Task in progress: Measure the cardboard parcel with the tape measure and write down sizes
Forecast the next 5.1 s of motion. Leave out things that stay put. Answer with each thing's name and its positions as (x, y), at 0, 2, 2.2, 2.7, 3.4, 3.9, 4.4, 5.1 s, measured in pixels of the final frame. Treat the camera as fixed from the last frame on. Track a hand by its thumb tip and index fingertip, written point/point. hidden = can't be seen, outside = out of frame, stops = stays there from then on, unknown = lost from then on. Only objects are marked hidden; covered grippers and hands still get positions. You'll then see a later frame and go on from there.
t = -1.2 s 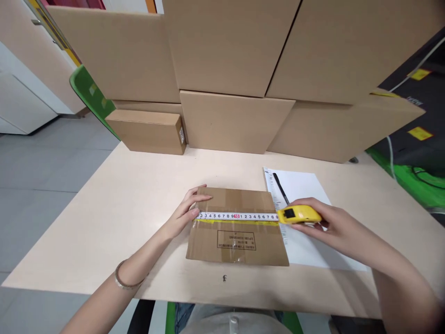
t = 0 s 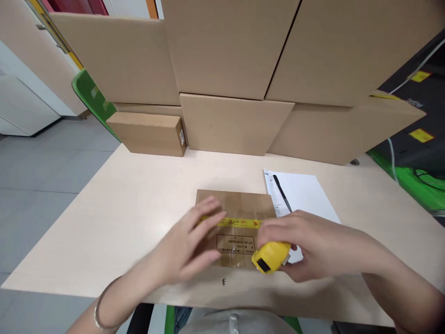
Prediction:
cardboard parcel with yellow tape: (235, 229) hidden (235, 229) (248, 219) (246, 222) (248, 221) (248, 218) (233, 227)
yellow tape measure: (271, 257) (294, 202) (300, 208) (270, 195) (246, 207) (250, 203) (321, 207) (225, 188)
right hand: (286, 261)/(266, 256) (289, 202)/(285, 205) (295, 205)/(294, 215) (265, 203)/(263, 180) (242, 214)/(227, 196) (251, 214)/(236, 202) (326, 216)/(313, 202) (221, 196)/(207, 181)

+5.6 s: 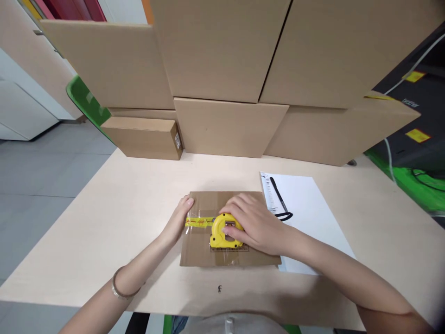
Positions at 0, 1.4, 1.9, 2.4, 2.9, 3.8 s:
black pen: (279, 195) (304, 194) (301, 195) (300, 193) (276, 186) (272, 191)
left hand: (192, 197)/(200, 197) (191, 206)/(197, 189) (191, 206)/(197, 190) (192, 206)/(198, 189) (189, 207)/(195, 188) (181, 204)/(201, 202)
right hand: (218, 231)/(219, 221) (270, 200)/(283, 205) (270, 201)/(282, 205) (269, 200)/(283, 204) (273, 196)/(287, 208) (209, 248)/(209, 219)

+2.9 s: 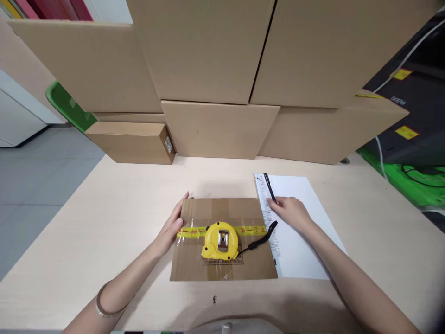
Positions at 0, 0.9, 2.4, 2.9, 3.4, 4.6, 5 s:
yellow tape measure: (220, 241) (213, 238) (223, 217) (256, 243) (258, 256) (258, 261) (281, 222)
black pen: (270, 189) (264, 202) stops
left hand: (180, 216)/(187, 195) (171, 213)/(193, 210) (175, 219)/(193, 210) (197, 260)/(202, 223) (238, 308)/(252, 281) (233, 326)/(241, 272) unknown
right hand: (267, 199)/(282, 210) (200, 263)/(200, 230) (221, 229)/(210, 213) (263, 251)/(241, 245) (267, 258)/(250, 266) (273, 263)/(249, 265) (281, 225)/(281, 226)

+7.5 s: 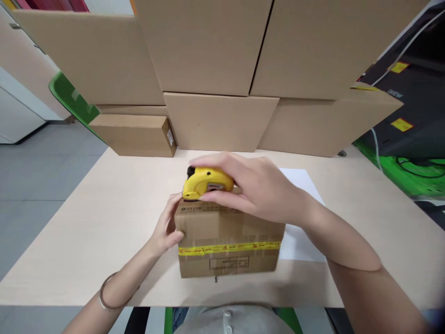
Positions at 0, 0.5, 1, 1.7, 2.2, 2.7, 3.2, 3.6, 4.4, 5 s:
cardboard parcel with yellow tape: (229, 237) (228, 223) stops
yellow tape measure: (208, 184) (220, 238) stops
black pen: (268, 184) (268, 184) (267, 185) (309, 195) (314, 232) (311, 234) (310, 232) (309, 233) (295, 206) (272, 205)
left hand: (182, 231)/(187, 195) (190, 196)/(197, 194) (189, 197)/(197, 193) (187, 199)/(196, 195) (188, 197)/(196, 195) (189, 197)/(197, 195) (188, 197)/(197, 195) (188, 197)/(197, 195) (185, 199)/(194, 191) (192, 208)/(201, 197)
right hand: (199, 197)/(189, 172) (209, 234)/(210, 225) (269, 191)/(276, 200) (276, 200)/(291, 211) (273, 233)/(290, 242) (275, 236)/(290, 244) (275, 236)/(290, 242) (274, 236)/(290, 243) (279, 217)/(293, 232) (234, 249)/(226, 201)

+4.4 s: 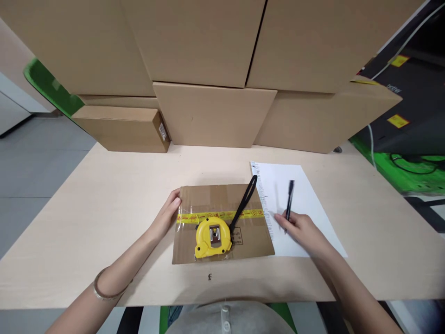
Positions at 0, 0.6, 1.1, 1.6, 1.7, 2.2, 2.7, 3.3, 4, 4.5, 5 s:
yellow tape measure: (213, 238) (213, 238) (183, 212) (271, 207) (286, 206) (223, 208) (246, 233) (252, 238) (239, 170) (253, 261) (275, 201)
black pen: (289, 203) (265, 207) stops
left hand: (177, 197)/(186, 189) (183, 206)/(193, 195) (162, 197)/(188, 191) (181, 209)/(193, 202) (181, 209)/(192, 202) (177, 208)/(192, 201) (182, 221)/(191, 197) (231, 283)/(238, 257) (238, 289)/(252, 255) (196, 240)/(197, 219) (183, 197)/(192, 187)
right hand: (273, 214)/(286, 229) (226, 249)/(219, 199) (183, 225)/(170, 201) unknown

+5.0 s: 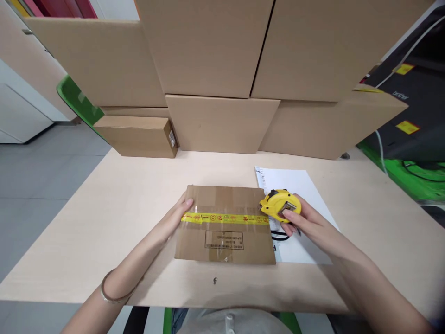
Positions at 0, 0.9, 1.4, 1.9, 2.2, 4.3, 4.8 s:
cardboard parcel with yellow tape: (225, 224) (232, 219) (235, 216) (236, 215) (236, 220) (226, 228) (226, 228)
yellow tape measure: (281, 205) (216, 200) (309, 203) (239, 202) (195, 202) (224, 235) (224, 235)
black pen: (276, 200) (276, 200) (276, 200) (276, 200) (276, 200) (319, 248) (318, 247)
left hand: (191, 199)/(199, 190) (194, 244)/(183, 201) (193, 243)/(193, 208) (193, 242)/(192, 206) (194, 244)/(180, 190) (191, 203)/(198, 197) (191, 203)/(198, 198)
right hand: (280, 209)/(276, 208) (214, 213)/(218, 202) (307, 214)/(308, 206) unknown

